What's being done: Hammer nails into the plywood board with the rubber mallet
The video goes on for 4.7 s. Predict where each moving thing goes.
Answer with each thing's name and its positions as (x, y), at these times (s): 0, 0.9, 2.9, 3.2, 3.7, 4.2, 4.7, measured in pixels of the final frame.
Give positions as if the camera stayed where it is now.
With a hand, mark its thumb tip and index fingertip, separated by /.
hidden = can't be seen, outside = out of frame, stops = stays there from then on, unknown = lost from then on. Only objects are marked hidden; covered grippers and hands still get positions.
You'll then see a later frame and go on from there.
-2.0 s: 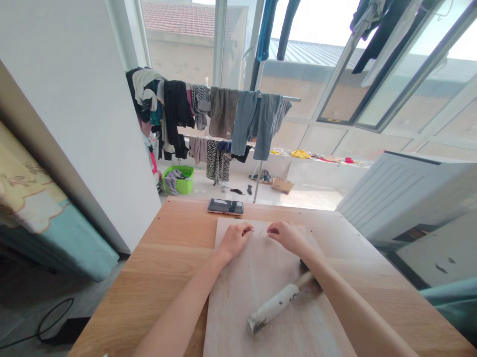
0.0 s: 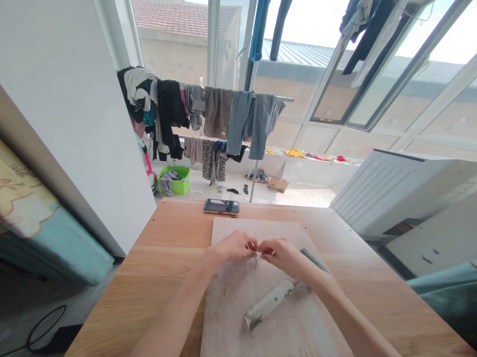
rubber mallet with white handle: (288, 288) (288, 288) (288, 288) (288, 288) (288, 288) (283, 307) (288, 311)
plywood board: (267, 286) (267, 286) (245, 288) (253, 287) stops
bunch of silver nails: (257, 257) (260, 287) stops
left hand: (255, 256)/(258, 256) (238, 310)/(240, 297) (171, 317)/(175, 305) (188, 300)/(191, 297) (233, 284)/(240, 271) (245, 283)/(251, 274) (253, 290)/(264, 293)
right hand: (265, 256)/(260, 261) (349, 313)/(341, 300) unknown

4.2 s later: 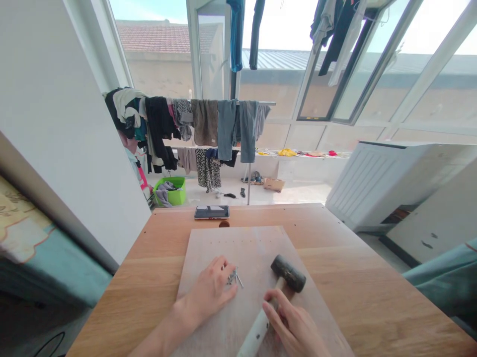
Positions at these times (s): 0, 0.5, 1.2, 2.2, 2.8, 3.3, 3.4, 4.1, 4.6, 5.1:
rubber mallet with white handle: (270, 305) (273, 308) (280, 308) (281, 308) (292, 307) (299, 293) (299, 292) (305, 294) (307, 291) (310, 284)
single silver nail: hidden hidden hidden (252, 279) (249, 255) (266, 237) (269, 236) stops
left hand: (233, 286)/(238, 276) (241, 291)/(252, 293) (244, 291)/(250, 293) (247, 282)/(256, 283) (248, 258)/(253, 257) (261, 242)/(270, 241) (266, 242)/(273, 237) (271, 236)/(274, 236) (271, 239)/(276, 239) (271, 240)/(274, 235)
right hand: (264, 304)/(263, 307) (264, 305)/(265, 311) (275, 303)/(273, 310) (276, 303)/(272, 309) (288, 297)/(284, 304) (298, 283)/(299, 286) (298, 283)/(299, 285) (301, 282)/(295, 286) (304, 285)/(298, 293) (299, 273)/(295, 272)

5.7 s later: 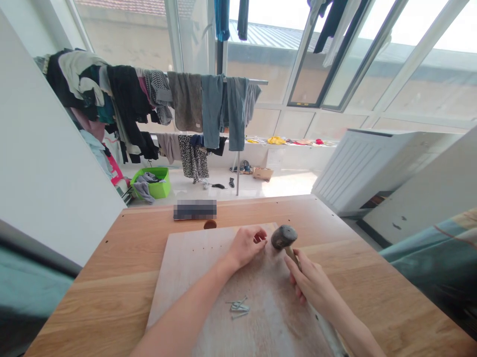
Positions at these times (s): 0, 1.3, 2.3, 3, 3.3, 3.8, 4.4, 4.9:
rubber mallet with white handle: (306, 281) (294, 281) stops
right hand: (283, 257)/(285, 259) (284, 244)/(278, 248) stops

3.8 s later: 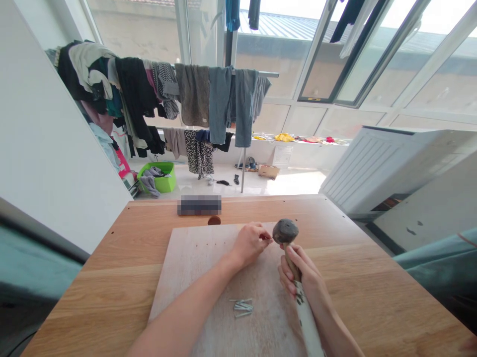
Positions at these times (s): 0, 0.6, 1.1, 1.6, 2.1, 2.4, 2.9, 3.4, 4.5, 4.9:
left hand: (272, 240)/(273, 243) (272, 240)/(273, 241) (272, 240)/(274, 242) (272, 241)/(273, 242) (272, 240)/(273, 242) (272, 241)/(273, 242) (278, 245)/(272, 236) (244, 298)/(243, 292) (259, 234)/(263, 234) (257, 238)/(261, 239)
right hand: (290, 246)/(284, 250) (291, 245)/(285, 251) (291, 246)/(286, 251) (294, 246)/(287, 252) (290, 246)/(285, 252) (291, 244)/(286, 251) (291, 243)/(287, 251) (292, 244)/(287, 251) (292, 249)/(287, 244) (288, 249)/(276, 237)

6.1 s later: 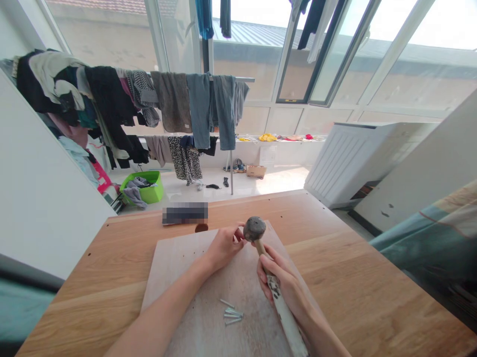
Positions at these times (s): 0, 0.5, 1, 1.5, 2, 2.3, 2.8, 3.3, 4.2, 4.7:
rubber mallet with white handle: (272, 280) (271, 280) (272, 281) (271, 280) (279, 278) (280, 279) (280, 277) stops
left hand: (244, 242)/(251, 229) (241, 242)/(249, 235) (243, 242)/(248, 237) (243, 243)/(246, 240) (246, 245)/(249, 232) (242, 245)/(241, 236) (224, 311)/(221, 306) (224, 307)/(223, 310) (231, 245)/(236, 246) (232, 247)/(237, 247)
right hand: (260, 254)/(252, 249) (259, 255)/(252, 251) (260, 255)/(252, 250) (259, 255)/(252, 251) (268, 249)/(265, 248) stops

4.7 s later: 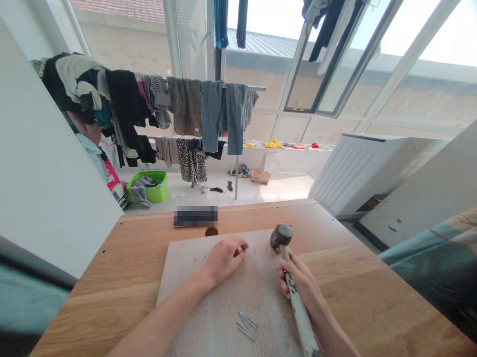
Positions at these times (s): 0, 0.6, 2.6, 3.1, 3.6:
rubber mallet with white handle: (291, 284) (302, 286) hidden hidden (280, 288)
left hand: (243, 253)/(249, 253) (244, 252)/(246, 255) (240, 257)/(245, 252) (234, 250)/(236, 251) (232, 253)/(237, 245)
right hand: (278, 257)/(277, 253) (283, 276)/(286, 260) unknown

